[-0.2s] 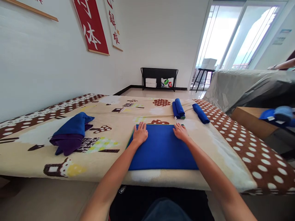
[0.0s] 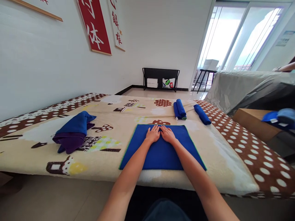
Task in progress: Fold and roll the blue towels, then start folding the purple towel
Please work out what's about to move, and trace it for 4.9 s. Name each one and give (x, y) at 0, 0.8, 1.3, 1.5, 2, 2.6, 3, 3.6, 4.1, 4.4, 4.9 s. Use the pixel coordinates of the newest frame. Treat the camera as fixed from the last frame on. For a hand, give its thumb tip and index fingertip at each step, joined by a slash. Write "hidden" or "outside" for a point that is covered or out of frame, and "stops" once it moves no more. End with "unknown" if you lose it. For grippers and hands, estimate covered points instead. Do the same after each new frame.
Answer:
left hand: (159, 131)/(159, 127) (142, 129)/(140, 125) (160, 130)/(159, 126) (148, 129)/(147, 125) (160, 134)/(160, 128) (147, 142)/(147, 135) (156, 159)/(158, 148) (124, 169)/(131, 159) (120, 169)/(125, 164) (119, 169)/(125, 165) (116, 171)/(123, 166)
right hand: (162, 131)/(160, 127) (180, 130)/(181, 125) (166, 131)/(165, 126) (177, 130)/(177, 126) (167, 133)/(166, 128) (181, 141)/(180, 136) (175, 157)/(173, 147) (202, 172)/(195, 160) (207, 170)/(202, 163) (207, 170)/(202, 167) (211, 172)/(206, 170)

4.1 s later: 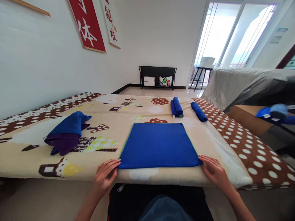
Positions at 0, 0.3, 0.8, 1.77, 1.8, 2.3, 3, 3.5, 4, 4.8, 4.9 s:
left hand: (116, 169)/(122, 164) (115, 169)/(121, 164) (112, 170)/(119, 166) (114, 168)/(117, 167) (115, 168)/(117, 166) (120, 162)/(118, 160) (119, 162)/(123, 160) (128, 160)/(124, 160) (130, 169)/(139, 159) unknown
right hand: (203, 166)/(198, 159) (203, 166)/(198, 163) (207, 168)/(202, 166) (204, 163)/(201, 160) (204, 163)/(201, 160) (202, 160)/(200, 158) (200, 159)/(200, 156) (201, 161)/(194, 158) (196, 168)/(193, 158) (172, 182)/(167, 168) (161, 188)/(154, 173)

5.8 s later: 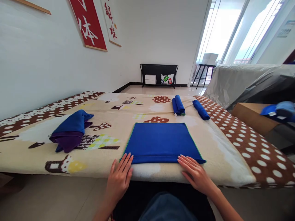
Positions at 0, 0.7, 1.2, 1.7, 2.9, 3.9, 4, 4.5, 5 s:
left hand: (132, 170)/(135, 157) (120, 166)/(129, 159) (121, 161)/(123, 157) (129, 153)/(133, 149) (159, 154)/(163, 147) (153, 152)/(154, 144) (145, 150)/(145, 142) (163, 153)/(167, 145) (142, 147)/(144, 140)
right hand: (184, 172)/(178, 161) (205, 166)/(199, 160) (203, 158)/(200, 157) (196, 149)/(193, 146) (167, 156)/(161, 150) (169, 153)/(168, 144) (178, 151)/(177, 142) (167, 153)/(163, 147) (187, 146)/(186, 140)

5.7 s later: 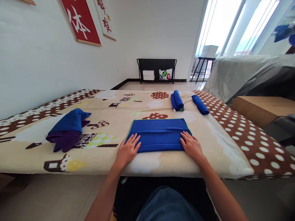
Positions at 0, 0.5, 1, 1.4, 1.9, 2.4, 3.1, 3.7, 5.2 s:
blue towel with green trim: (159, 135) (160, 135) (159, 135) (159, 135) (160, 137) (161, 144) (162, 143) (161, 139) (161, 139)
left hand: (140, 144)/(141, 136) (124, 150)/(128, 143) (128, 153)/(135, 148) (123, 152)/(128, 146) (120, 154)/(125, 152) (121, 162)/(125, 160) (140, 165)/(149, 158) (153, 152)/(159, 148) (159, 146)/(162, 138)
right hand: (181, 139)/(180, 133) (196, 145)/(194, 138) (193, 150)/(186, 146) (196, 149)/(191, 145) (201, 150)/(196, 148) (204, 156)/(198, 154) (186, 164)/(177, 156) (175, 151)/(169, 147) (167, 145)/(163, 139)

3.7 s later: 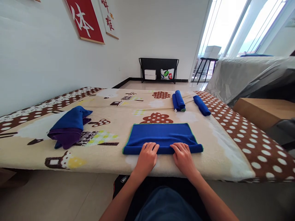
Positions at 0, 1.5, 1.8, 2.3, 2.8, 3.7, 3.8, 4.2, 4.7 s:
left hand: (154, 152)/(159, 147) (160, 146)/(163, 138) (147, 142)/(148, 135) (129, 154)/(136, 147) (133, 149)/(138, 147) (147, 145)/(149, 138) (146, 145)/(149, 139) (158, 146)/(160, 140) (161, 145)/(165, 139)
right hand: (176, 151)/(170, 147) (167, 145)/(164, 139) (178, 141)/(176, 135) (197, 150)/(192, 143) (192, 149)/(187, 146) (181, 145)/(175, 138) (181, 145)/(175, 139) (172, 145)/(169, 140) (170, 143)/(166, 139)

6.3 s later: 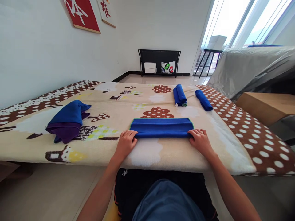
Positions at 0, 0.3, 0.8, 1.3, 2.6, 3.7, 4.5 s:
blue towel with green trim: (162, 128) (162, 136) (162, 136) (162, 135) (162, 134) (163, 136) (162, 138)
left hand: (134, 138)/(139, 134) (133, 141)/(136, 141) (163, 144)/(163, 135) (145, 138)/(145, 132) (150, 132)/(148, 127) (129, 141)/(134, 138) (146, 147)/(150, 137)
right hand: (192, 137)/(187, 133) (194, 140)/(190, 140) (166, 143)/(164, 136) (177, 138)/(177, 133) (179, 130)/(178, 127) (197, 138)/(192, 137) (178, 146)/(172, 137)

